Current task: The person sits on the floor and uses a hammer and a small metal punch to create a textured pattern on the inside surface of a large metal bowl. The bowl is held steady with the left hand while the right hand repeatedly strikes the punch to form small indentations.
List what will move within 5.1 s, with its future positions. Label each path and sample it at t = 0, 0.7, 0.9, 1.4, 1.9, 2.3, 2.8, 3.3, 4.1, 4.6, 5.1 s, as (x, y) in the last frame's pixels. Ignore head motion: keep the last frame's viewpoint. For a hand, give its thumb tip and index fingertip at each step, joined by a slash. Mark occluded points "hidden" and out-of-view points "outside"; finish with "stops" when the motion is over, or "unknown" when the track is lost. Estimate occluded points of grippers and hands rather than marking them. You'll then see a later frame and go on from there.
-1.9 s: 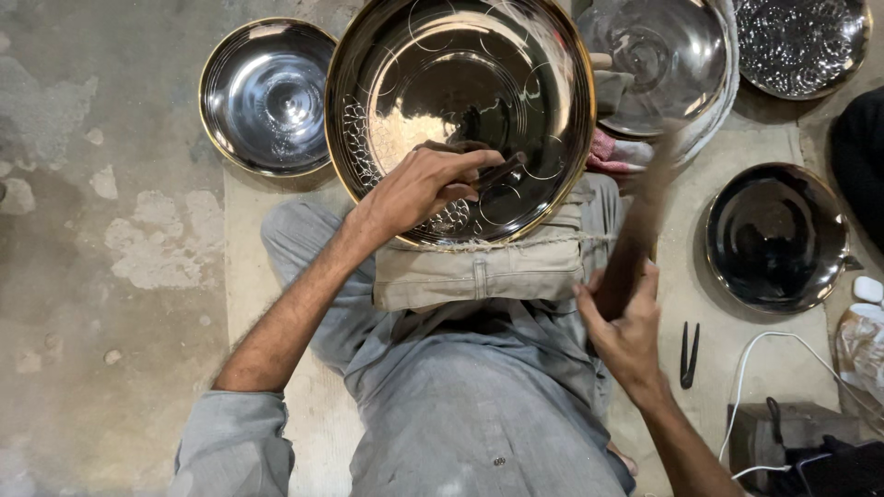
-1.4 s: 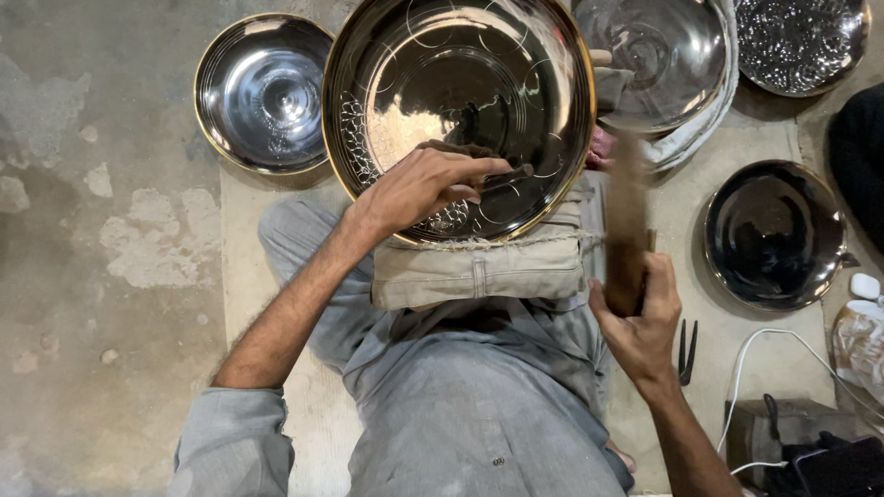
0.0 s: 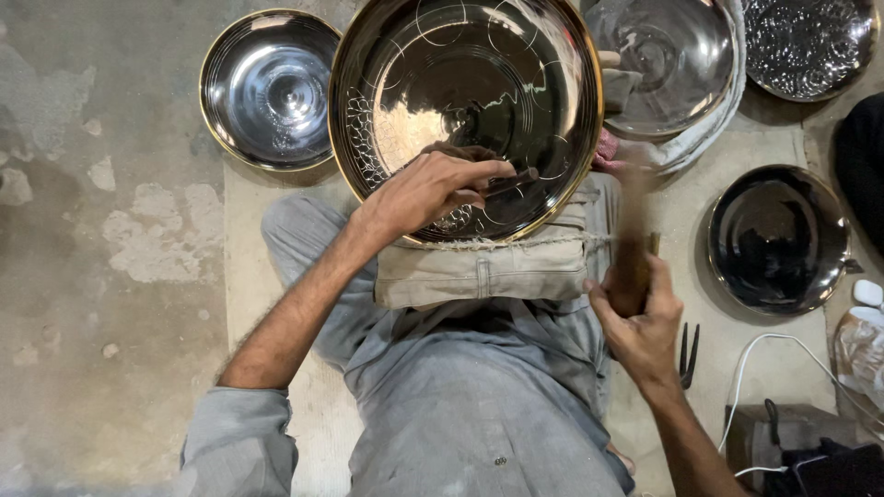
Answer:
wooden striking stick: (631, 235) (619, 199) (579, 199) (579, 224) (592, 229) (614, 219) (590, 230) (593, 207) (564, 182) (565, 185) (619, 251)
small metal punch: (510, 181) (494, 163) (493, 169) (506, 181) (505, 177) (505, 177) (492, 171) (485, 177) (468, 167) (472, 171) (500, 207)
left hand: (478, 205)/(516, 168) (479, 197)/(494, 150) (479, 199)/(496, 153) (483, 208)/(517, 171) (478, 204)/(507, 160) (480, 205)/(508, 160) (476, 199)/(499, 153) (464, 207)/(488, 163) (462, 203)/(469, 153) (461, 207)/(472, 159) (469, 221)/(506, 192)
right hand: (596, 284)/(630, 253) (611, 269)/(649, 213) (620, 275)/(622, 211) (599, 302)/(612, 247) (607, 304)/(624, 246) (612, 282)/(641, 241) (601, 302)/(618, 247) (599, 279)/(622, 216) (609, 244)/(602, 175) (607, 246)/(611, 181) (598, 291)/(641, 234)

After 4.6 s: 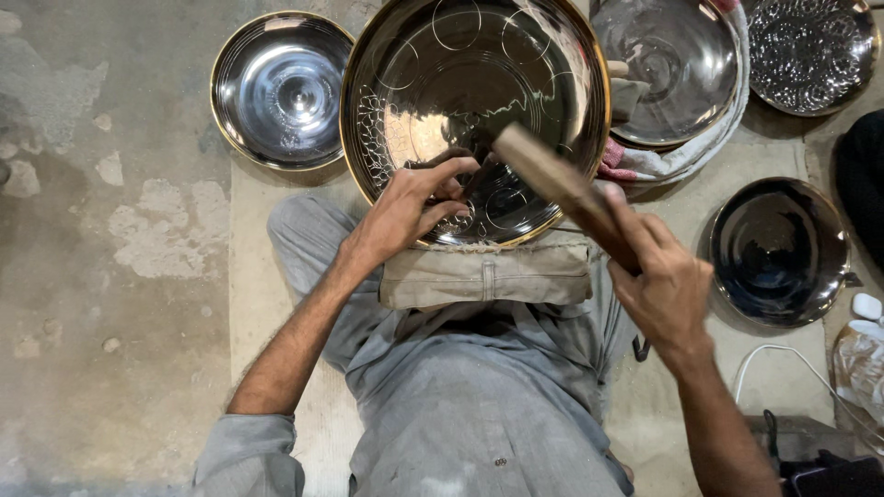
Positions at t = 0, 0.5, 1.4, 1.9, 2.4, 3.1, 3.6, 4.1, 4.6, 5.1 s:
wooden striking stick: (569, 192) (622, 259) (635, 222) (612, 188) (575, 110) (624, 192) (619, 237) (617, 251) (618, 239) (617, 227)
small metal punch: (478, 175) (504, 212) (490, 181) (453, 157) (448, 156) (531, 194) (542, 219) (545, 228) (539, 214) (532, 196)
left hand: (466, 210)/(478, 163) (473, 225)/(511, 197) (471, 210)/(490, 164) (452, 186)/(456, 141) (452, 192)/(446, 144) (513, 225)/(531, 179) (508, 234)/(552, 206) (512, 240)/(554, 215) (511, 231)/(546, 198) (510, 223)/(533, 177)
right hand: (610, 253)/(616, 189) (601, 298)/(644, 242) (610, 275)/(656, 198) (601, 248)/(626, 209) (569, 187)/(593, 144) (606, 255)/(646, 208) (632, 294)/(656, 244) (643, 298)/(657, 253) (650, 292)/(659, 237) (652, 287)/(654, 225)

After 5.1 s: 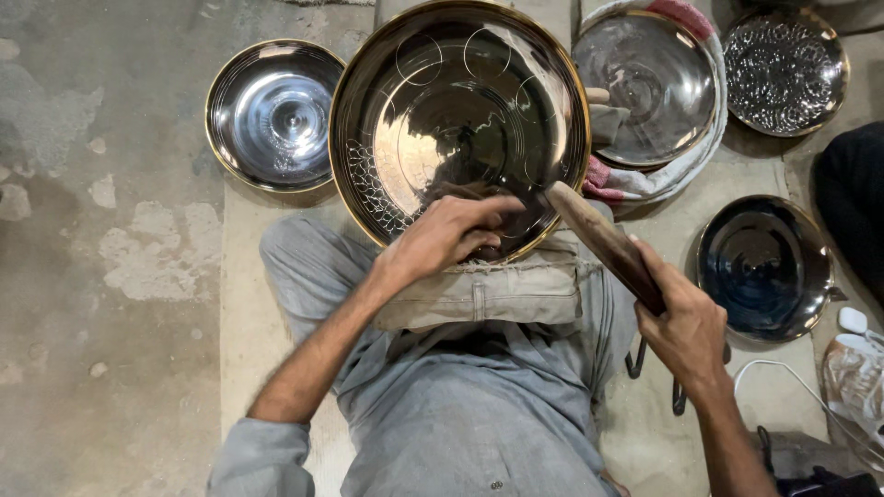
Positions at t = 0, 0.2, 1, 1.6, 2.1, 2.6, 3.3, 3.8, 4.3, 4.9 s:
wooden striking stick: (606, 244) (616, 216) (528, 102) (564, 114) (587, 164) (584, 170) (625, 175) (605, 242) (602, 274) (621, 277)
small metal punch: (522, 215) (477, 197) (466, 195) (476, 198) (494, 204) (496, 198) (511, 211) (525, 232) (532, 252) (521, 212)
left hand: (501, 242)/(522, 197) (488, 229)/(476, 187) (483, 228)/(462, 191) (486, 233)/(471, 189) (493, 239)/(493, 190) (499, 236)/(493, 184) (503, 241)/(511, 193) (507, 253)/(536, 213) (503, 261)/(545, 240) (503, 240)/(525, 196)
right hand: (642, 303)/(641, 243) (622, 277)/(644, 215) (601, 141)/(572, 88) (640, 170)/(610, 103) (644, 217)/(624, 167) (659, 217)/(632, 161) (654, 252)/(651, 175) (637, 303)/(642, 238) (627, 313)/(642, 282) (628, 321)/(654, 268)

